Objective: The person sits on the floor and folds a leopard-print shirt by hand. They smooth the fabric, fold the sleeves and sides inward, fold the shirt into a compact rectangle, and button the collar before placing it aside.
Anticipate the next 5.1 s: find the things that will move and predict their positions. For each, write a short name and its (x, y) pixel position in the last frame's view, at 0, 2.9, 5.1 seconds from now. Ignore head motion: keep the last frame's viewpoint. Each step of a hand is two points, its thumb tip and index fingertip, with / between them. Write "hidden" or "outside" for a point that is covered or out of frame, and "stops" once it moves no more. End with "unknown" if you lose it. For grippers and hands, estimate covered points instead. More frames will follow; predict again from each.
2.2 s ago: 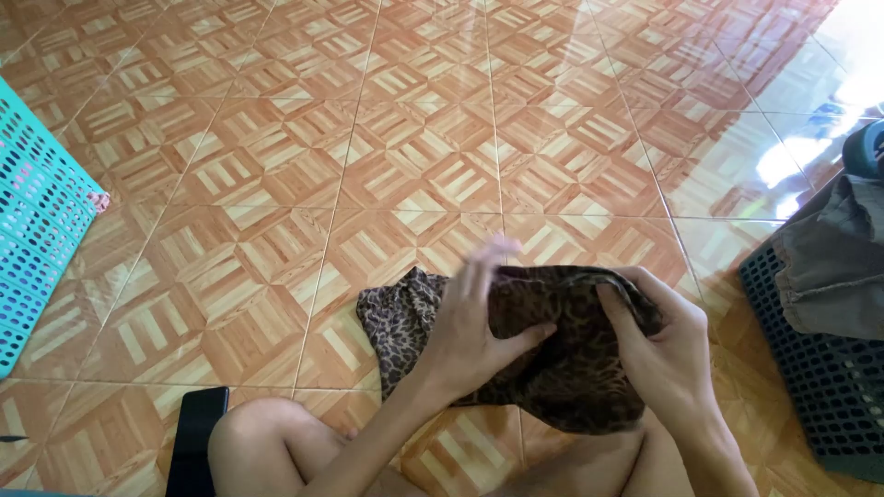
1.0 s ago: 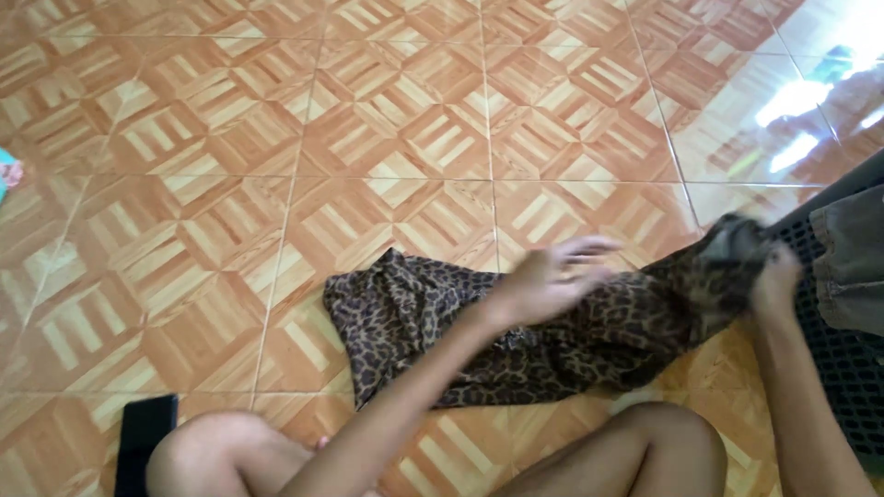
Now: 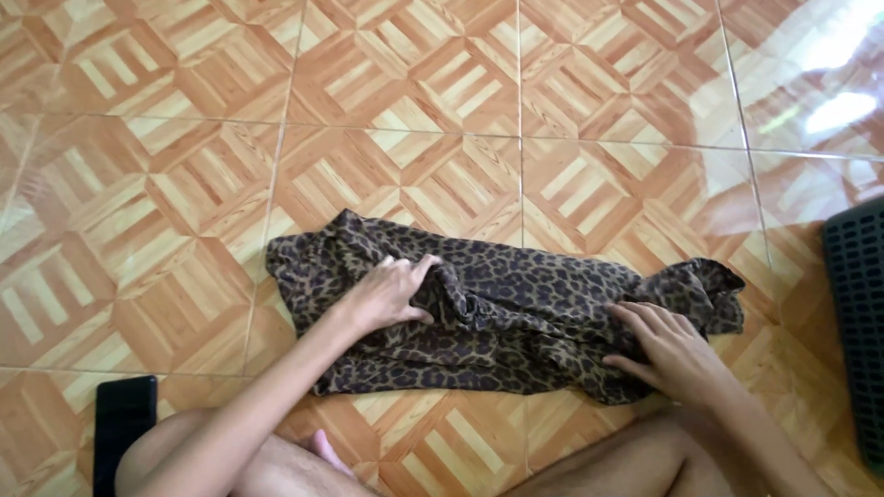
leopard-print shirt: (504, 315) (506, 278) (488, 302)
left hand: (428, 323)/(435, 259) (355, 71)/(347, 65) unknown
right hand: (606, 364)/(609, 305) (733, 178)/(740, 164) (711, 207)/(717, 203)

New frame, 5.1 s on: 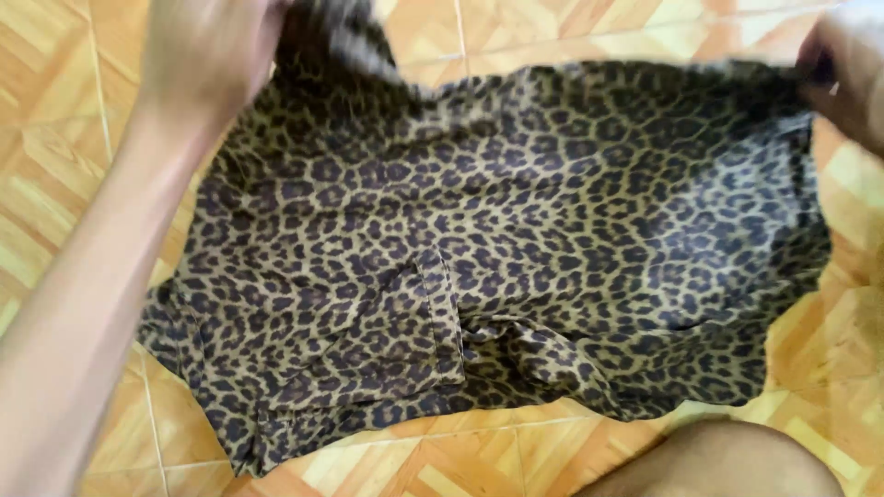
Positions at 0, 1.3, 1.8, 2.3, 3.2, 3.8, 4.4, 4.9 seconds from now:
leopard-print shirt: (490, 248) (490, 273) (497, 294) (494, 294) (488, 299) (484, 300) (484, 298) (484, 285)
right hand: (791, 78)/(802, 70) (842, 93)/(831, 82) (789, 192)/(799, 168) (800, 182)/(797, 159) (808, 180)/(792, 168) (817, 211)/(816, 175) (750, 326)/(766, 353) (746, 333)/(800, 337)

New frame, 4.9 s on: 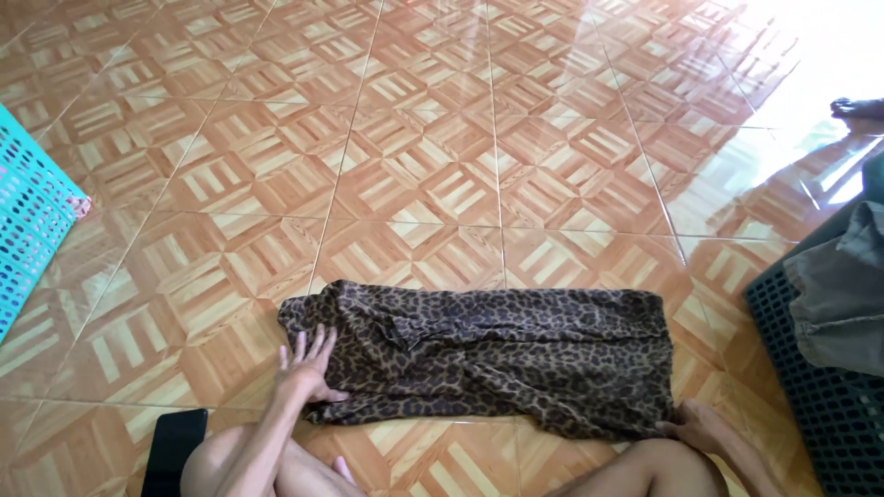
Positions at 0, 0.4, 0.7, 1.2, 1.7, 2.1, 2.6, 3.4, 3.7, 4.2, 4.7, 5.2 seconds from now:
leopard-print shirt: (481, 353) (488, 355) (495, 357) (494, 348) (493, 351) (494, 351) (494, 351) (488, 339) (492, 326) (486, 332) (484, 342) (474, 344)
left hand: (346, 403)/(333, 330) (398, 354)/(376, 298) (397, 346)/(410, 307) (394, 333)/(401, 320) (398, 335)/(397, 325) (408, 342)/(400, 328) (404, 336)/(400, 322) (410, 234)/(410, 229) (405, 211)/(402, 210) (443, 217)/(430, 225) (399, 334)/(404, 326) (324, 297)/(343, 310)
right hand: (656, 424)/(687, 425) (608, 365)/(616, 337) (589, 360)/(594, 333) (583, 356)/(577, 324) (581, 353)/(578, 328) (580, 354)/(578, 330) (581, 352)/(580, 328) (600, 309)/(600, 294) (620, 270)/(614, 263) (607, 289)/(621, 285) (563, 351)/(564, 314) (418, 344)/(415, 317)

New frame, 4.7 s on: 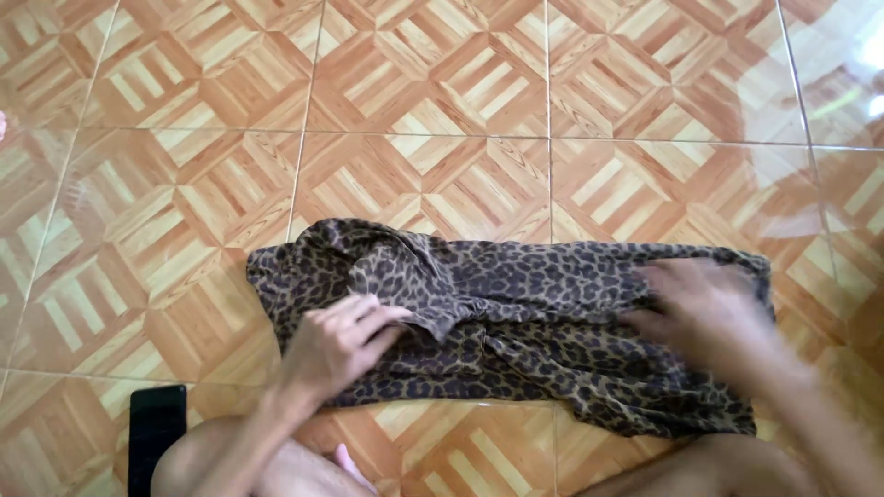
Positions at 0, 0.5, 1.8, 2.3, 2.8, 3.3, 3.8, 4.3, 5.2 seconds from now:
leopard-print shirt: (518, 324) (504, 333) (499, 332) (499, 324) (506, 323) (509, 323) (502, 324) (512, 290) (507, 275)
left hand: (398, 321)/(405, 311) (292, 266)/(324, 277) (371, 319)/(371, 281) (374, 321)/(380, 314) (383, 394)/(384, 383) (376, 247)/(349, 243) (399, 334)/(400, 325) (344, 134)/(375, 117) (388, 257)/(365, 201)
right hand: (626, 331)/(632, 276) (427, 328)/(421, 294) (414, 358)/(411, 350) (539, 332)/(543, 282) (706, 320)/(703, 301) (716, 273)/(711, 269) (724, 315)/(723, 305) (739, 193)/(733, 190) (622, 247)/(652, 200)

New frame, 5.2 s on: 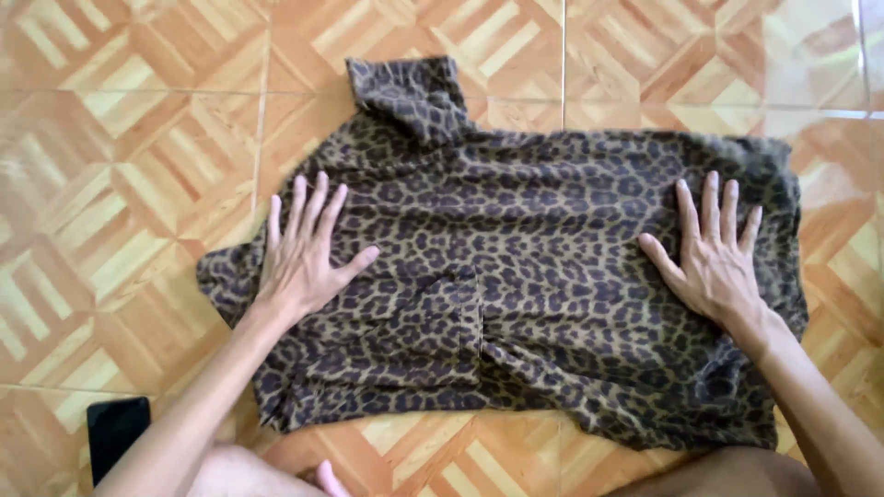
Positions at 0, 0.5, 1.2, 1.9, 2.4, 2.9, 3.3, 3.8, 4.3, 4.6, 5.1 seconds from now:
leopard-print shirt: (511, 276) (518, 286) (506, 265) (509, 269) (508, 295) (518, 284) (506, 317) (505, 316) (499, 322) (481, 323) (470, 329)
left hand: (371, 257)/(341, 188) (350, 194)/(337, 183) (387, 39)/(389, 52) (427, 85)/(455, 73) unknown
right hand: (647, 242)/(685, 184) (678, 158)/(718, 174) (503, 65)/(512, 71) (586, 92)/(601, 113) (776, 134)/(784, 148) (746, 204)/(753, 177) (740, 273)/(728, 235) (787, 269)/(758, 236) (431, 347)/(410, 304) (465, 375)/(414, 328) (490, 400)/(431, 369)

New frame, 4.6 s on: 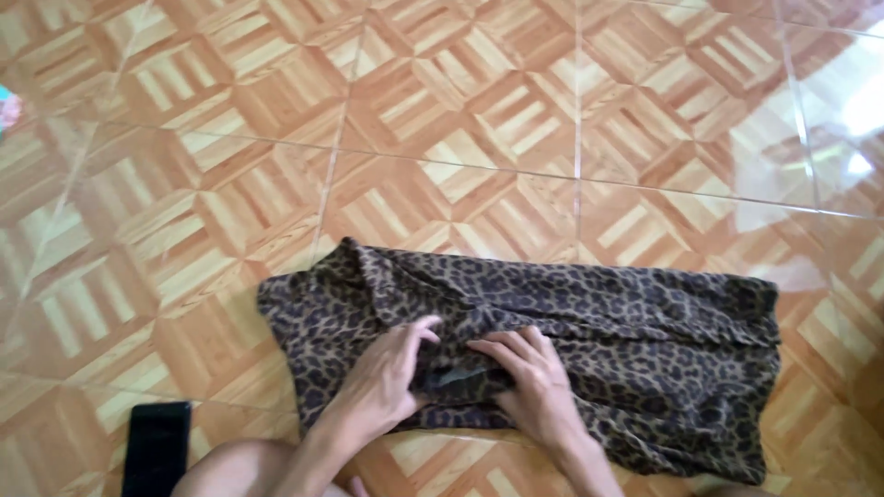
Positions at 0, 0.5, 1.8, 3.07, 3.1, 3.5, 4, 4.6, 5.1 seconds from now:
left hand: (415, 394)/(438, 329) (428, 432)/(437, 390) (408, 329)/(400, 355) (409, 326)/(379, 349) (410, 326)/(380, 349) (413, 325)/(384, 350) stops
right hand: (507, 394)/(469, 347) (530, 417)/(480, 385) (504, 323)/(502, 325) (722, 405)/(737, 365) (711, 417)/(733, 366) (782, 410)/(765, 382) (794, 397)/(795, 415) (805, 373)/(747, 375) (755, 382)/(766, 372)

